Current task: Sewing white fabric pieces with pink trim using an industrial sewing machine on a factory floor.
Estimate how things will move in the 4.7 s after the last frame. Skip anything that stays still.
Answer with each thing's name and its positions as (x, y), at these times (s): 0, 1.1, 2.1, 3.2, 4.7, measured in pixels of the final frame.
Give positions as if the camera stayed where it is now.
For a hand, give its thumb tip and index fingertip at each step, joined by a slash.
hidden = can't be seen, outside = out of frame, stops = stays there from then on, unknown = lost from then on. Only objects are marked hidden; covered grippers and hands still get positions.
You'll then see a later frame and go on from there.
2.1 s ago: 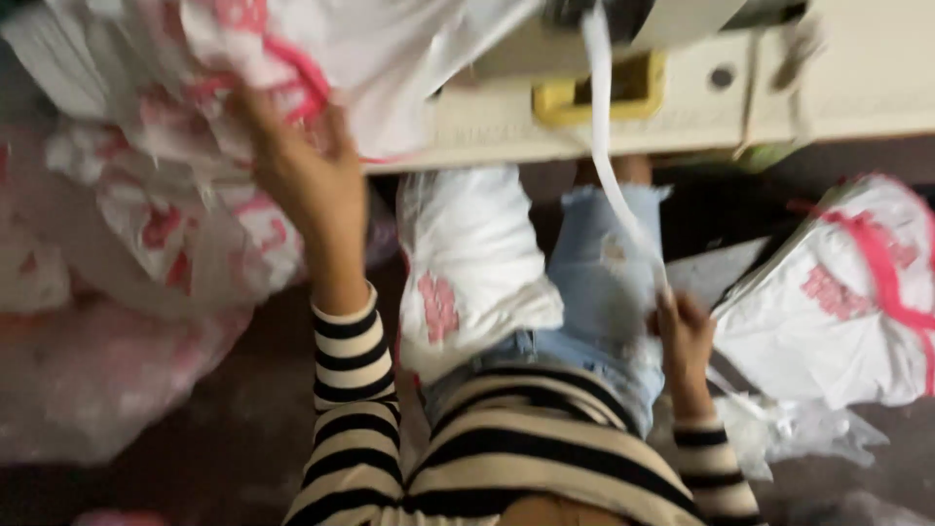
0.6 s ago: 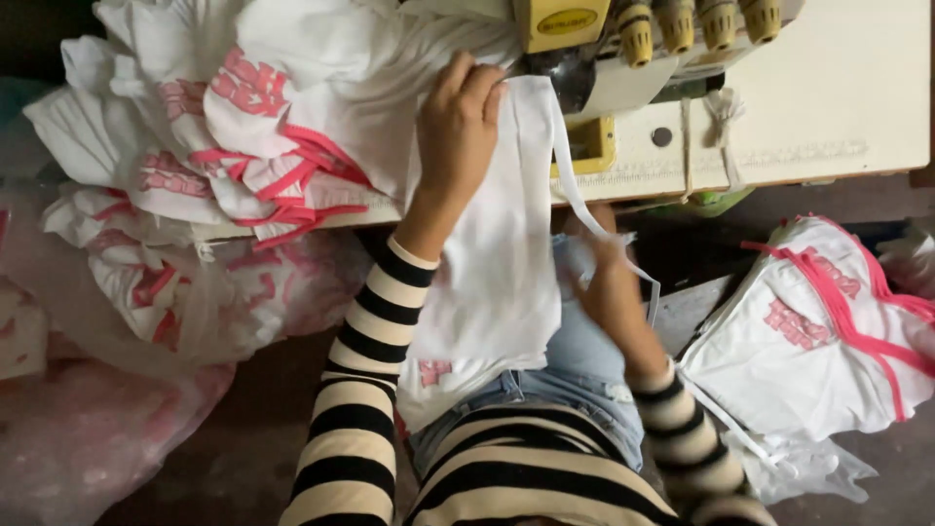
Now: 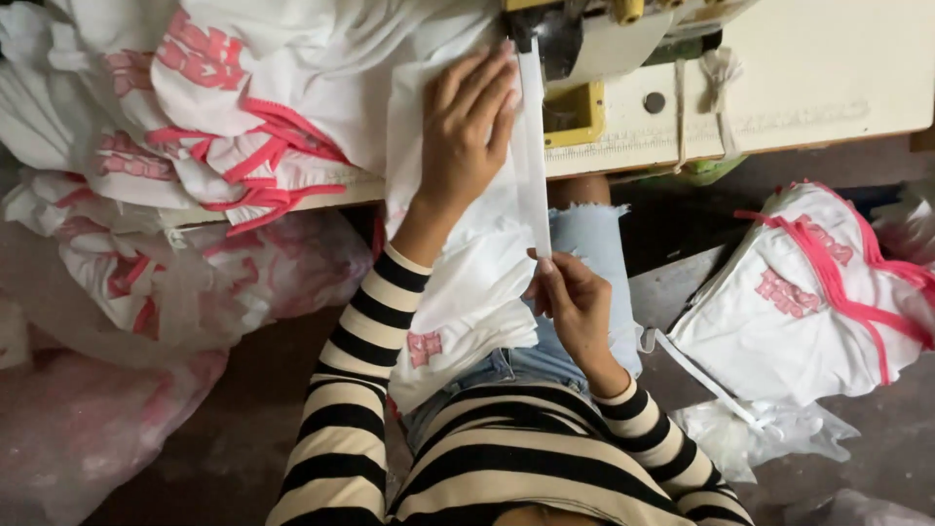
white elastic strip: (536, 161) (534, 166) (528, 166) (525, 103) (599, 197)
white garment with pink trim: (460, 205) (430, 163) (411, 119) (381, 107) (314, 64)
white garment with pink trim: (446, 351) (446, 351) (446, 351) (446, 351) (458, 299)
left hand: (512, 96)/(516, 67) (312, 227)/(308, 235) (385, 228)/(362, 215) (249, 135)/(246, 140) (475, 217)/(479, 214)
right hand: (547, 262)/(531, 253) (549, 279)/(539, 258) (539, 262)/(543, 247) (529, 140)/(521, 128) (678, 344)/(687, 332)

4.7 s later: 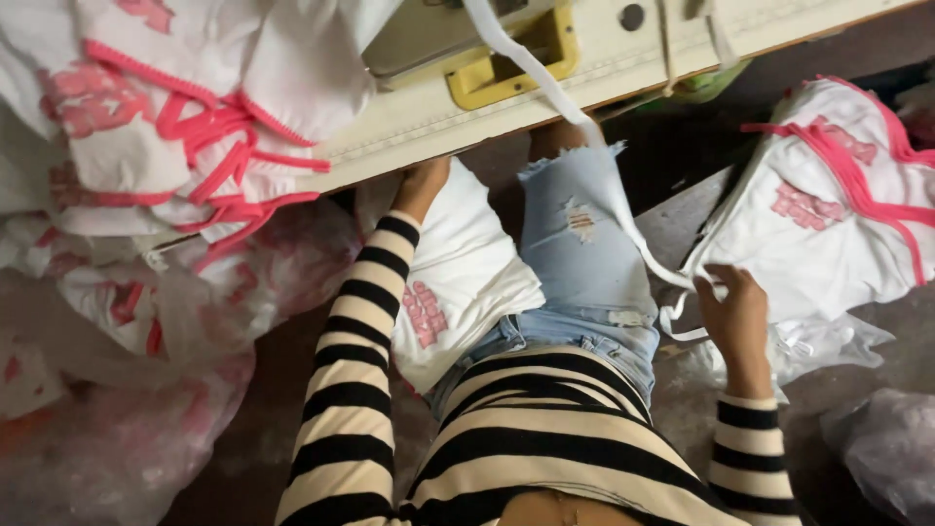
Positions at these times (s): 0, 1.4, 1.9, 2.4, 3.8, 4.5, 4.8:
white elastic strip: (592, 134) (494, 113) (496, 117) (505, 128) (500, 105) (481, 72) (463, 39)
white garment with pink trim: (453, 270) (395, 171) (423, 134) (397, 150) (384, 80) (334, 96) (257, 18)
left hand: (461, 179)/(465, 176) (457, 42)/(459, 6) (383, 197)/(366, 193) (300, 243)/(298, 247) (386, 205)/(375, 197) (227, 144)/(229, 148) (104, 18)/(120, 49)
right hand: (694, 278)/(703, 265) (517, 205)/(498, 201) (515, 219)/(514, 204) (548, 263)/(532, 257) (512, 175)/(511, 187) (511, 137)/(499, 127) (486, 77)/(471, 92)

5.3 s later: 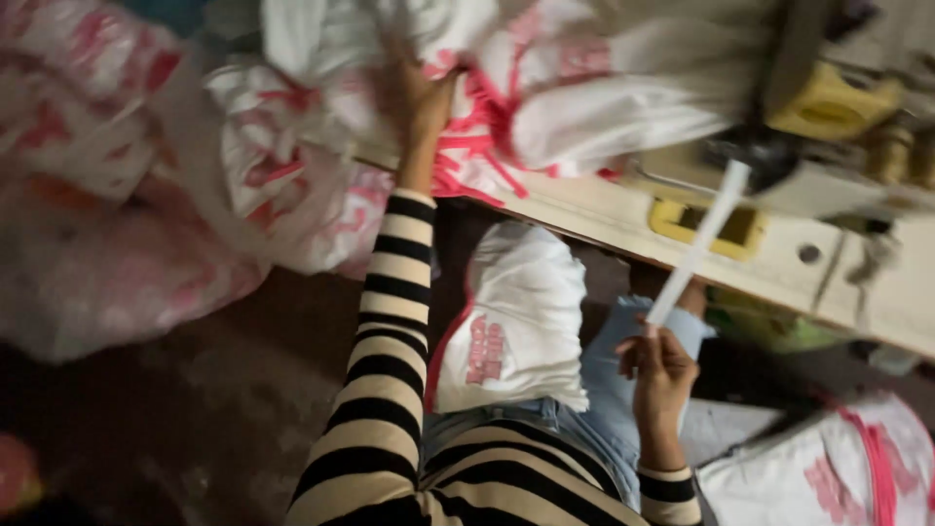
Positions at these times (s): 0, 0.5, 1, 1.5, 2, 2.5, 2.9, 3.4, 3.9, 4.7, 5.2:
white elastic strip: (698, 245) (716, 267) (715, 233) (796, 240) (796, 240) (841, 163) (721, 225) (676, 207) (703, 234) (708, 230) (683, 215)
bunch of white pink-trimmed garments: (431, 102) (223, 135) hidden hidden hidden hidden hidden hidden hidden hidden hidden
white garment with pink trim: (511, 321) (511, 321) (511, 321) (513, 328) (545, 244) (599, 247) (612, 226) (590, 192) (584, 201) (615, 140) (581, 157)
left hand: (468, 59)/(381, 23) (195, 94)/(152, 110) (553, 252)/(549, 257) (581, 236)/(580, 239) (603, 88)/(604, 86) (699, 166)/(726, 149) (707, 158)/(728, 134) (537, 230)/(519, 221) (460, 216)/(453, 215) (451, 63)/(443, 42) (500, 232)/(493, 225)
right hand: (652, 327)/(637, 321) (700, 404)/(689, 408) (741, 402)/(677, 400) (681, 360)/(690, 344) (570, 360)/(571, 334) (773, 194)/(761, 197) (672, 316)/(654, 305) (622, 293)/(626, 280) (651, 344)/(648, 322) (679, 324)/(652, 336) (645, 292)/(639, 290)

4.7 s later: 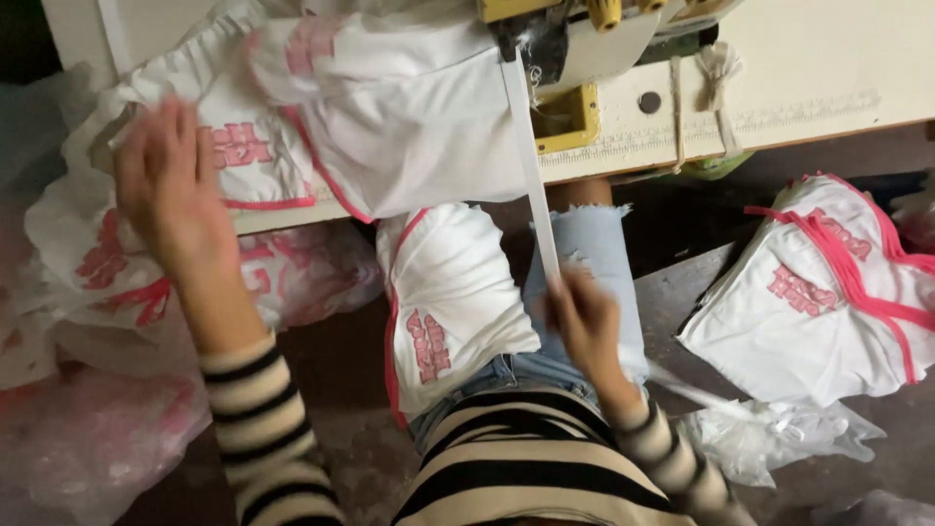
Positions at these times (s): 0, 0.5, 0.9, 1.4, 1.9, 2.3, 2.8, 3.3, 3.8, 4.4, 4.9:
white elastic strip: (530, 175) (534, 153) (537, 167) (527, 105) (556, 179) (571, 168) (592, 180) (592, 180) (544, 172) (534, 180) (520, 163)
white garment with pink trim: (409, 124) (427, 134) (435, 178) (375, 113) (394, 58) (204, 91) stops
white garment with pink trim: (453, 307) (453, 307) (453, 307) (453, 307) (453, 307) (453, 307) (463, 311) (379, 260) (437, 212) (445, 177) (426, 165)
left hand: (180, 140)/(163, 121) (390, 242)/(383, 237) (336, 241)/(333, 247) (244, 112)/(240, 124) (353, 32)/(324, 28) (393, 208)/(374, 196) (494, 201)/(495, 199) (265, 128)/(280, 109) (475, 93)/(481, 75) (448, 119)/(455, 97) (376, 248)/(374, 254)
right hand: (553, 273)/(541, 293) (537, 241)/(533, 240) (552, 270)/(540, 261) (530, 143)/(519, 134) (597, 328)/(584, 316) (642, 312)/(624, 314) (653, 299)/(664, 279) (482, 342)/(482, 327) (529, 152)/(532, 131) (547, 290)/(535, 291) (528, 258)/(527, 274)

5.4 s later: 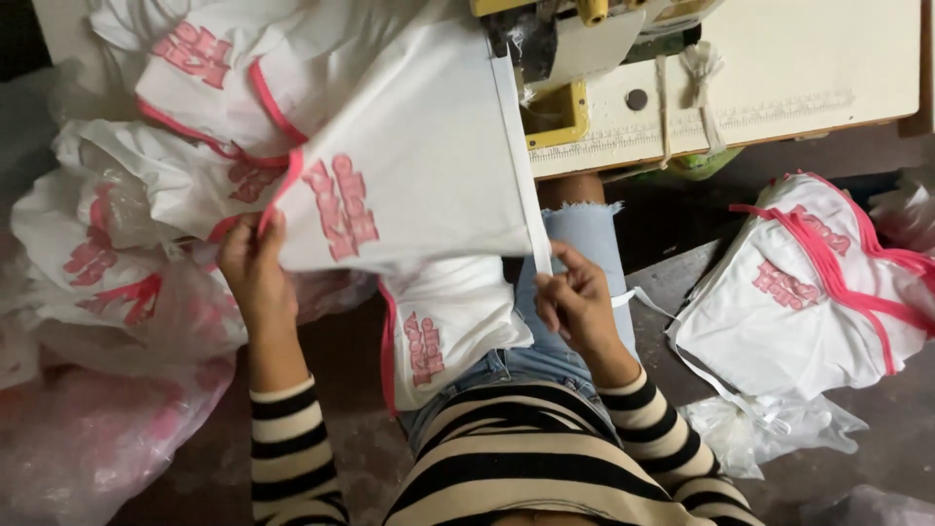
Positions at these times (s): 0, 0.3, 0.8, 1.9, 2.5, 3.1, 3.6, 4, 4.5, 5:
white elastic strip: (523, 168) (518, 130) (529, 187) (515, 135) (523, 168) (530, 206) (549, 189) (541, 170) (541, 170) (525, 150)
white garment with pink trim: (409, 168) (376, 123) (393, 116) (395, 150) (329, 52) (276, 102) stops
white garment with pink trim: (450, 329) (450, 329) (450, 329) (450, 329) (450, 329) (450, 329) (447, 313) (449, 300) (379, 277) (442, 196)
left hand: (279, 212)/(277, 217) (230, 122)/(231, 136) (284, 207)/(288, 204) (281, 186)/(284, 199) (239, 23)/(238, 6) (448, 226)/(452, 227) (472, 214)/(472, 213) (470, 209)/(467, 203) (317, 158)/(328, 159) (463, 72)/(459, 42)
right hand: (539, 279)/(530, 248) (526, 199)/(520, 169) (558, 312)/(545, 313) (531, 212)/(524, 196) (541, 260)/(526, 261) (604, 293)/(583, 306) (600, 273)/(604, 255) (495, 275)/(491, 253) (465, 347)/(480, 342) (527, 173)/(542, 145)

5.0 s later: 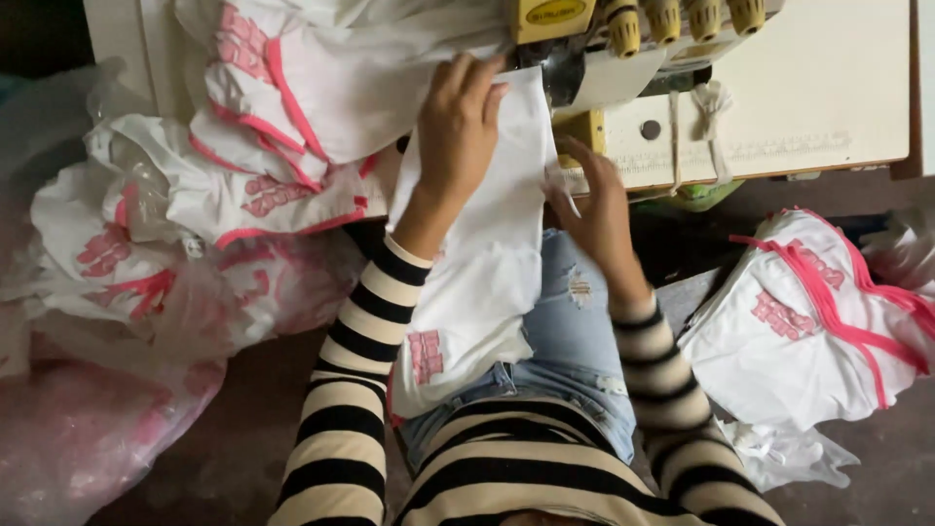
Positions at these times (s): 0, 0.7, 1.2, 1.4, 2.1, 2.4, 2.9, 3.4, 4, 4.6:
white elastic strip: (555, 168) (543, 197) (534, 184) (542, 196) (545, 123) (544, 198) (541, 187) (540, 156) (544, 159) (560, 212)
white garment with pink trim: (482, 205) (480, 176) (460, 202) (453, 213) (397, 113) (419, 117) (442, 168) (430, 156) (367, 76) (372, 154)
left hand: (499, 94)/(499, 66) (470, 151)/(472, 137) (385, 265)/(381, 272) (350, 279)/(346, 281) (249, 98)/(238, 90) (286, 199)/(297, 205) (377, 261)/(370, 261) (303, 169)/(303, 184) (305, 57)/(245, 25) (471, 241)/(477, 242)
right hand: (550, 192)/(566, 166) (549, 317)/(535, 322) (537, 289)/(535, 304) (553, 313)/(542, 306) (538, 171)/(541, 143) (561, 317)/(549, 321) (545, 284)/(539, 297) (549, 232)/(545, 216) (547, 228)/(544, 235) (611, 297)/(600, 315)

